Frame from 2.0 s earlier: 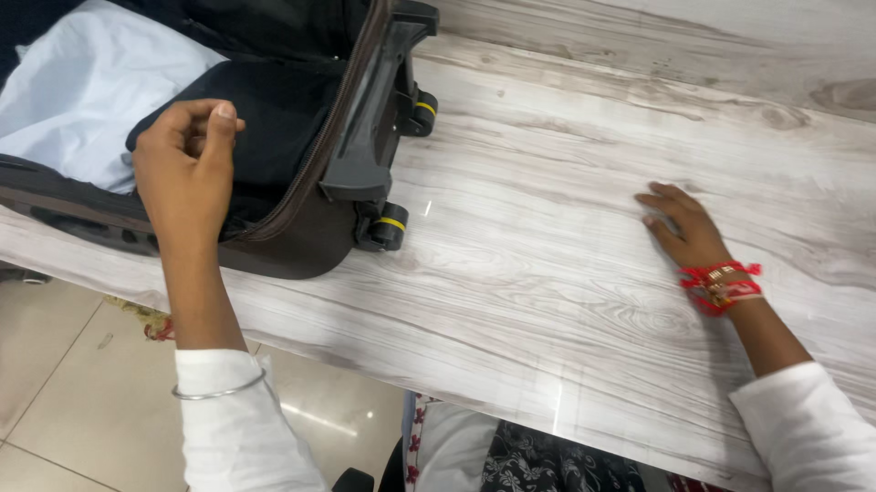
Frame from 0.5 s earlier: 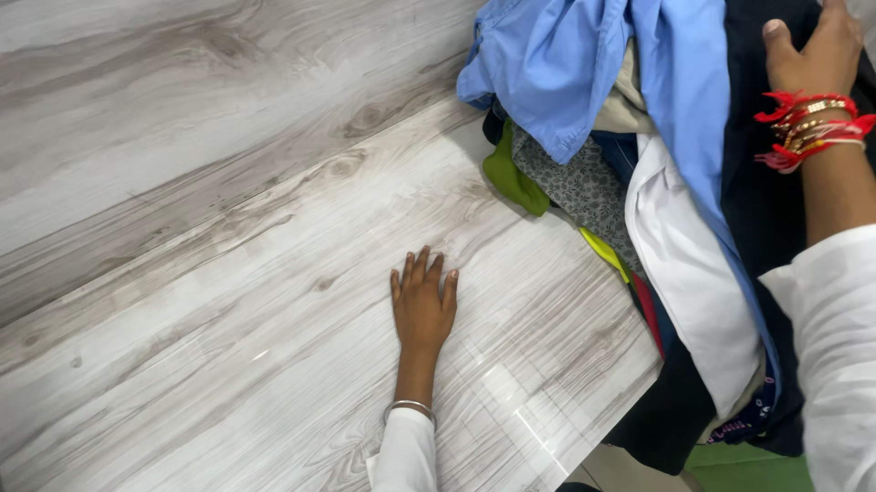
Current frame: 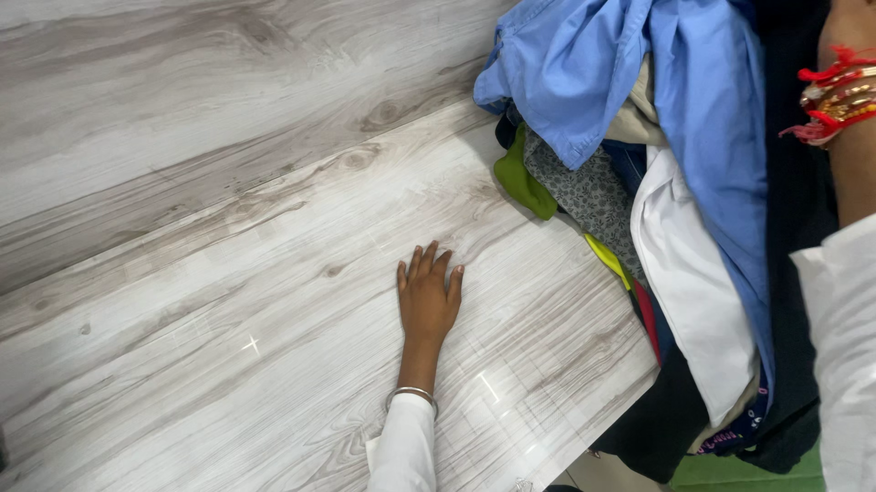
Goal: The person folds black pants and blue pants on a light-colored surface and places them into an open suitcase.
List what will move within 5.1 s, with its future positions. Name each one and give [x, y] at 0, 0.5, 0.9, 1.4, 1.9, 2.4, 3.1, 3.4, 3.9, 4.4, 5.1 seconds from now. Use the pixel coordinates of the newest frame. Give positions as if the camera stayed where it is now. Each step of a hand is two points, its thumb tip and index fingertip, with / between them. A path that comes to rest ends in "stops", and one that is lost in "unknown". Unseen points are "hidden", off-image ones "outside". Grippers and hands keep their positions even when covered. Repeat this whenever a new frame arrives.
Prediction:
black pants with white drawstring: [797, 191] [653, 273] [631, 298] [637, 297] [507, 305] [339, 261] [316, 282] [317, 290] [279, 306] [372, 410] [322, 393]
left hand: [459, 267]/[448, 253] [448, 259]/[450, 251] [474, 278]/[442, 243] [571, 281]/[546, 228] [346, 273]/[319, 252] [176, 385]/[137, 380] [194, 395]/[148, 388] [194, 407]/[154, 391] outside outside [95, 444]/[41, 411]
right hand: [816, 24]/[826, 11] [519, 303]/[487, 285] [569, 385]/[546, 330] [582, 380]/[568, 327] [576, 382]/[606, 331] [397, 227]/[397, 160] [471, 212]/[493, 184] [473, 246]/[470, 218] [333, 361]/[315, 348] [431, 491]/[403, 475] [398, 464]/[374, 447]

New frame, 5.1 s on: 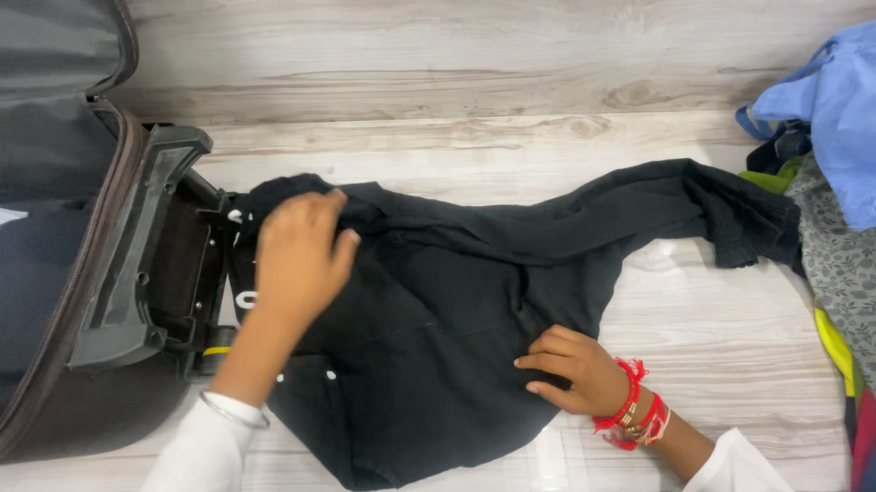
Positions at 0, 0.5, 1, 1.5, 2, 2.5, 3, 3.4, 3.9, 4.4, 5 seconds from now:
black pants with white drawstring: [479, 301] [487, 327] [477, 339] [474, 323] [480, 308] [498, 294] [504, 253] [506, 265] [519, 296] [513, 313] [525, 318]
left hand: [351, 238]/[336, 197] [441, 429]/[430, 360] [423, 248]/[437, 234] [400, 231]/[400, 226] [367, 216]/[366, 224] [370, 214]/[366, 214] [363, 220]/[358, 211] [357, 225]/[354, 211] [378, 395]/[361, 335] outside/[386, 445] outside/[327, 470]
right hand: [530, 388]/[518, 362] [521, 463]/[512, 437] [576, 323]/[579, 313] [559, 295]/[564, 267] [694, 196]/[681, 178] outside [832, 38]/[829, 14] [627, 269]/[624, 227] [645, 263]/[640, 233] [523, 208]/[529, 174] [607, 456]/[572, 426]

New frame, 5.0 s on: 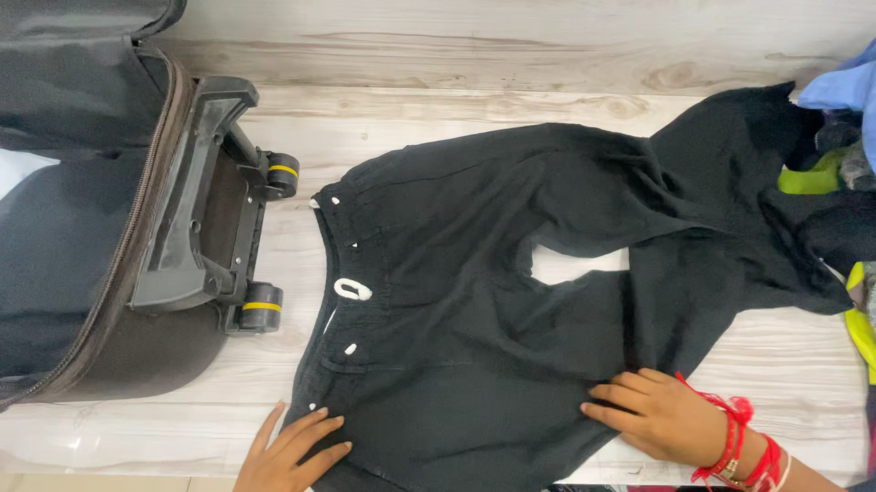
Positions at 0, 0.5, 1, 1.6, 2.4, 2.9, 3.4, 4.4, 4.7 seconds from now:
black pants with white drawstring: [541, 301] [531, 307] [537, 297] [538, 296] [510, 329] [520, 324] [481, 293] [518, 272] [499, 292]
left hand: [332, 476]/[342, 441] [251, 457]/[251, 451] [306, 351]/[290, 349] [397, 356]/[372, 310] [331, 372]/[307, 338] [505, 295]/[502, 258] [434, 262]/[429, 231] [445, 266]/[436, 245] [434, 255]/[434, 234]
right hand: [616, 433]/[583, 404] [734, 398]/[710, 379] [700, 222]/[690, 217] [536, 236]/[539, 219] [558, 339]/[552, 311] [564, 308]/[561, 295] [694, 308]/[697, 268] [853, 21]/[844, 2] [658, 115]/[659, 91]

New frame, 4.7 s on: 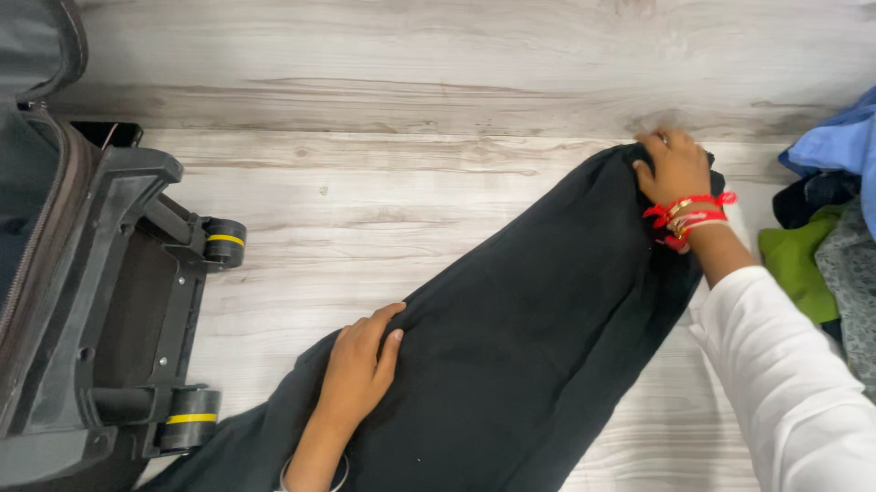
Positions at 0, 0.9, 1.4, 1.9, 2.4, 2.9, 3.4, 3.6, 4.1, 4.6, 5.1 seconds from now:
black pants with white drawstring: [472, 362] [470, 378] [474, 369] [475, 369] [476, 362] [478, 353] [473, 370] [491, 376] [474, 399] [438, 402] [462, 386]
left hand: [397, 331]/[398, 305] [374, 328]/[361, 332] [368, 321]/[360, 326] [368, 321]/[358, 330] [377, 304]/[364, 311] [367, 391]/[345, 334] [344, 419]/[300, 361] [381, 423]/[342, 359] [346, 462]/[307, 395] outside/[202, 455] [462, 383]/[448, 333]
right hand: [642, 164]/[643, 138] [675, 222]/[680, 193] [719, 189]/[714, 178] [688, 176]/[690, 150] [596, 232]/[600, 197] [626, 203]/[634, 171] [556, 332]/[547, 287] [569, 344]/[559, 298] [578, 350]/[565, 306] [617, 313]/[613, 275] [667, 279]/[672, 250]

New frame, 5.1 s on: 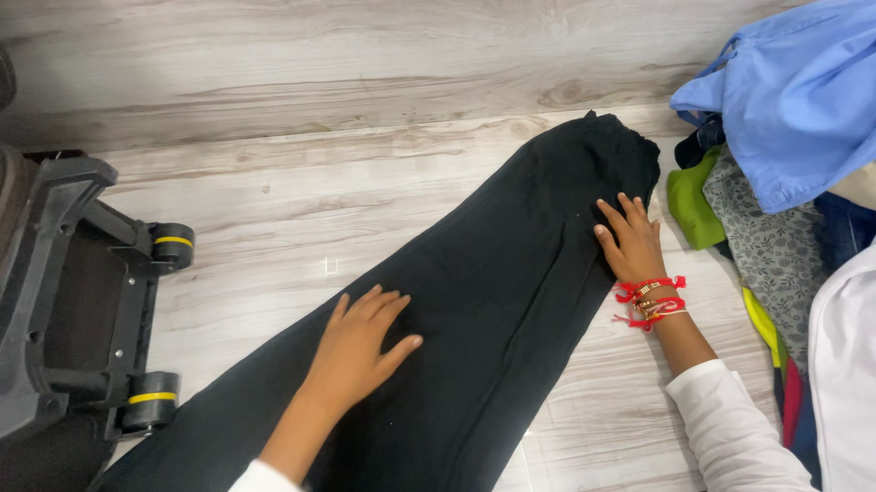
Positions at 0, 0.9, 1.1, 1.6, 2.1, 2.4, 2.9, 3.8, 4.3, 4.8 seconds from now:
black pants with white drawstring: [424, 348] [447, 329] [422, 340] [399, 357] [417, 338] [424, 313] [403, 334] [379, 372] [411, 333] [445, 280]
left hand: [416, 339]/[401, 300] [466, 301]/[450, 256] [467, 301]/[452, 256] [466, 299]/[449, 259] [485, 264]/[470, 224] [504, 235]/[495, 200] [441, 305]/[433, 260] [421, 330]/[408, 292] [452, 295]/[435, 256] [342, 341]/[329, 305]
right hand: [599, 229]/[601, 203] [609, 140]/[615, 126] [570, 210]/[572, 178] [484, 261]/[478, 219] [503, 228]/[500, 189] [528, 210]/[528, 173] [576, 188]/[589, 166] [427, 365]/[407, 321] [470, 281]/[463, 246] [514, 245]/[510, 219]

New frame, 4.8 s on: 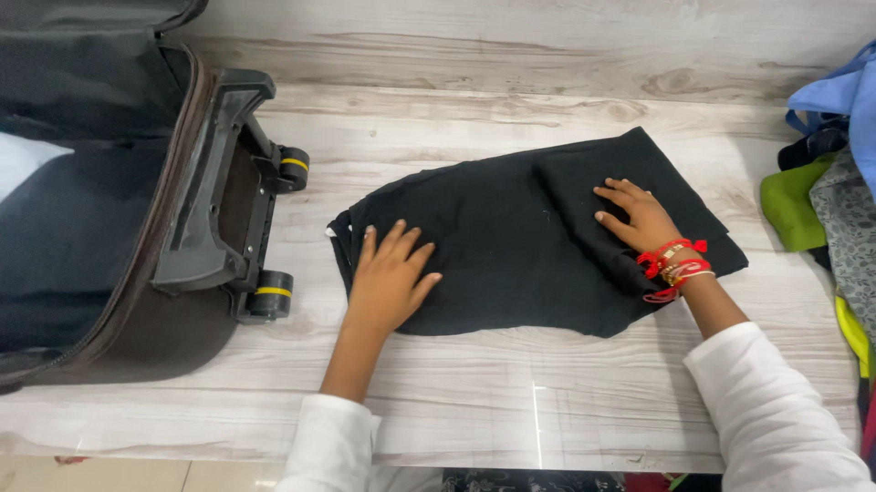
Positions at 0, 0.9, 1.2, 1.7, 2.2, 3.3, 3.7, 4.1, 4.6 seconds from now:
black pants with white drawstring: [534, 239] [453, 244] [447, 253] [442, 254] [445, 254] [438, 245] [429, 246] [446, 251] [436, 256]
left hand: [437, 277]/[429, 243] [369, 257]/[347, 229] [350, 250]/[342, 228] [372, 257]/[336, 223] [528, 228]/[526, 210] [517, 219]/[519, 195] [517, 229]/[519, 199] [378, 314]/[369, 306] [360, 325]/[354, 338]
right hand: [602, 218]/[600, 193] [433, 247]/[434, 204] [367, 326]/[355, 276] [526, 308]/[521, 293] [557, 306]/[559, 299] [518, 311]/[511, 300] [513, 341]/[512, 338] [510, 313]/[507, 307] [379, 244]/[358, 222]

